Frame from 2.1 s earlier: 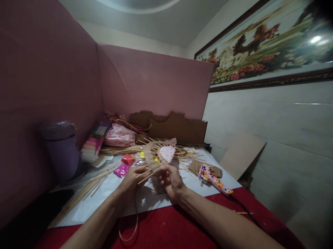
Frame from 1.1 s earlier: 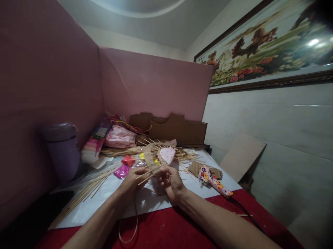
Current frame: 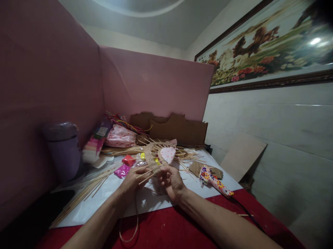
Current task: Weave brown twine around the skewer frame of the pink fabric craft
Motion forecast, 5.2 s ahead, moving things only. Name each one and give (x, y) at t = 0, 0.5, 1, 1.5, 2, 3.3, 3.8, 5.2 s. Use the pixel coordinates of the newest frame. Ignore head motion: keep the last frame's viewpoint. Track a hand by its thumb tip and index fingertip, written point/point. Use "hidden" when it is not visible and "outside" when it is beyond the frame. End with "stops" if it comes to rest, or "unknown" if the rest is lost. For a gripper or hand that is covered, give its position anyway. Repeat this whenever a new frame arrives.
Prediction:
pink fabric craft with woven skewer frame: (159, 156) (158, 156) (158, 156) (159, 156) (157, 159) (162, 156) (162, 155) (169, 152)
brown twine strand: (138, 224) (138, 224) (138, 224) (138, 224) (137, 227) (133, 214) (134, 208) (127, 195)
right hand: (162, 170)/(162, 171) (162, 170)/(162, 171) (161, 168)/(159, 170) (163, 163)/(161, 169) (162, 163)/(161, 161) (159, 163)/(157, 160) (160, 163)/(157, 159) (163, 158)/(162, 156)

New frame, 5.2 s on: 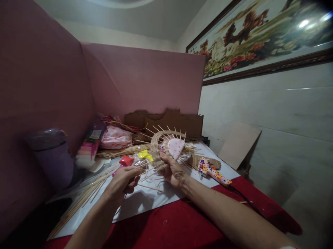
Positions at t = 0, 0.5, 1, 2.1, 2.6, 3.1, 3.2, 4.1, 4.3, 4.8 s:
pink fabric craft with woven skewer frame: (166, 149) (169, 148) (163, 150) (157, 153) (158, 152) (158, 152) (158, 152) (161, 151) stops
brown twine strand: (125, 197) (144, 168) (142, 163) (142, 164) (141, 165) (141, 165) (141, 165) (117, 209) stops
left hand: (145, 170)/(143, 174) (145, 166)/(141, 172) (140, 163)/(139, 163) (146, 165)/(144, 166) unknown
right hand: (160, 156)/(159, 154) (161, 155)/(161, 152) (157, 160)/(155, 155) (155, 164)/(151, 160) (155, 164)/(152, 159) (155, 164)/(152, 160) (155, 164)/(151, 160) (157, 161)/(153, 156) stops

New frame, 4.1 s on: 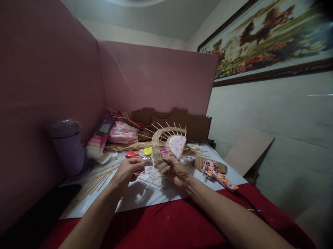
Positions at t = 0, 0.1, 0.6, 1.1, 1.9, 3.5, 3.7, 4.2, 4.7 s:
brown twine strand: (122, 199) (123, 199) (123, 198) (130, 195) (139, 190) (130, 205) (129, 205) hidden hidden

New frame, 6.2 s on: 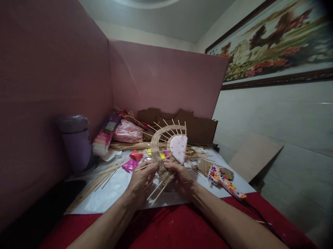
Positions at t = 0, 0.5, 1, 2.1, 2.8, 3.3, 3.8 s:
pink fabric craft with woven skewer frame: (167, 152) (170, 148) (165, 148) (162, 150) (163, 148) (162, 150) (159, 150)
brown twine strand: hidden (146, 187) (142, 185) (140, 187) (144, 185) (139, 184) (139, 186)
left hand: (160, 163)/(155, 169) (161, 167)/(159, 161) (154, 156)/(156, 160) (156, 158)/(158, 157) (157, 164)/(157, 159) (148, 153)/(148, 156) (151, 155)/(149, 159)
right hand: (166, 165)/(164, 161) (169, 162)/(167, 158) (169, 165)/(166, 162) (166, 170)/(162, 167) (168, 167)/(165, 165) (169, 170)/(167, 168) (169, 172)/(165, 170)

